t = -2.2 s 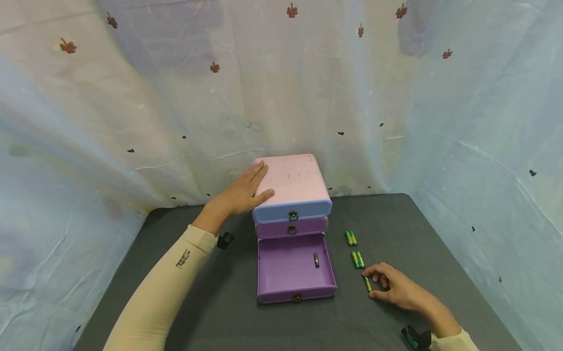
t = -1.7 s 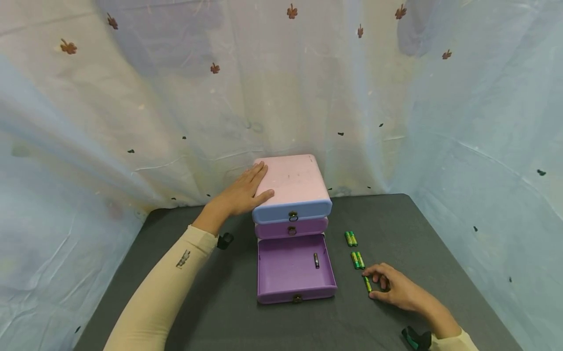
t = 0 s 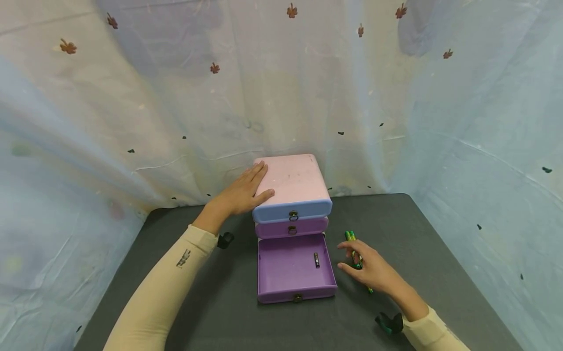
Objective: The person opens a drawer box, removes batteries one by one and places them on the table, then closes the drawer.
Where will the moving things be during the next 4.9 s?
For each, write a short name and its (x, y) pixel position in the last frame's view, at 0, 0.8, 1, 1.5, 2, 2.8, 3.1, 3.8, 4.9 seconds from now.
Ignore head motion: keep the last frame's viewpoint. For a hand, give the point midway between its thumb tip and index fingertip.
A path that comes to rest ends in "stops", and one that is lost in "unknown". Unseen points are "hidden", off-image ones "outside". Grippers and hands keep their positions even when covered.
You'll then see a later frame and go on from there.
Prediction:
black and silver battery: (317, 260) (317, 260) (317, 260) (317, 260) (317, 260) (317, 261) (317, 261) (317, 258) (331, 255)
right hand: (335, 259) (317, 260) (315, 261) (314, 262) (313, 263) (313, 263) (313, 263) (314, 261) (327, 257)

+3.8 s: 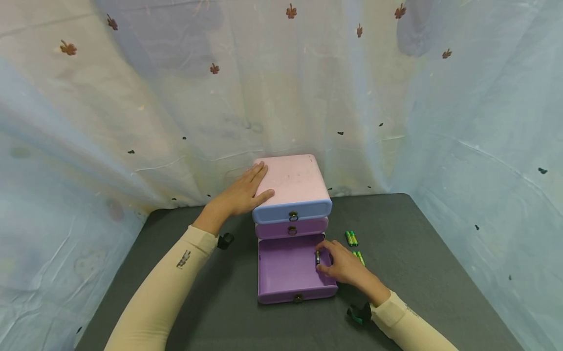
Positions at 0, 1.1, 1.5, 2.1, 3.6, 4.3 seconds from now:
black and silver battery: (318, 258) (331, 255) (339, 256) (350, 264) (363, 284) (364, 285)
right hand: (314, 261) (327, 257) (335, 259) (347, 267) (357, 288) (358, 288)

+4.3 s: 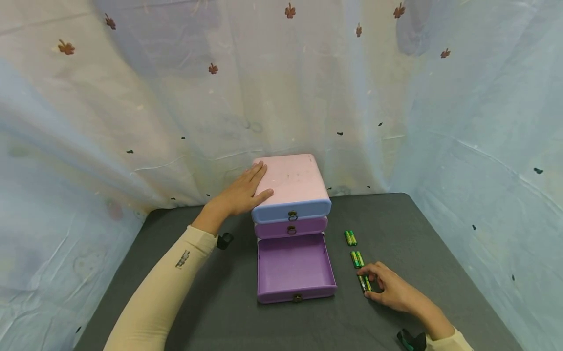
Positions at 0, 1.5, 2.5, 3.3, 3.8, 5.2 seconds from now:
right hand: (357, 287) (341, 281) (319, 309) (305, 313) (303, 313) (300, 313)

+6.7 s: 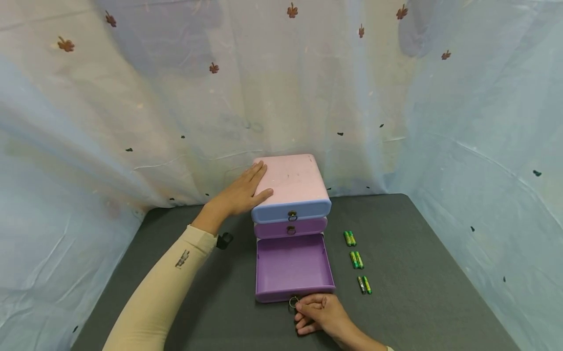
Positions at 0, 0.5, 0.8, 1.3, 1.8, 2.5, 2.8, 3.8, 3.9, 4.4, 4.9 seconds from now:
purple drawer with ring pull: (294, 268) (294, 267) (294, 267) (294, 265) (293, 263) (293, 260) (293, 259) (292, 254) (292, 253) stops
right hand: (291, 310) (291, 310) (292, 309) (292, 305) (291, 301) (291, 293) (290, 289) (289, 276) (289, 275) (289, 270) (289, 266)

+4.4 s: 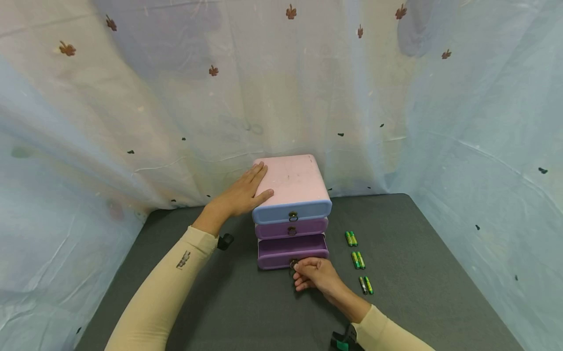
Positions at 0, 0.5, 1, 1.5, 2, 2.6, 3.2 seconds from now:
right hand: (290, 271) (290, 267) (289, 263) (289, 259) (289, 257) (289, 254) unknown

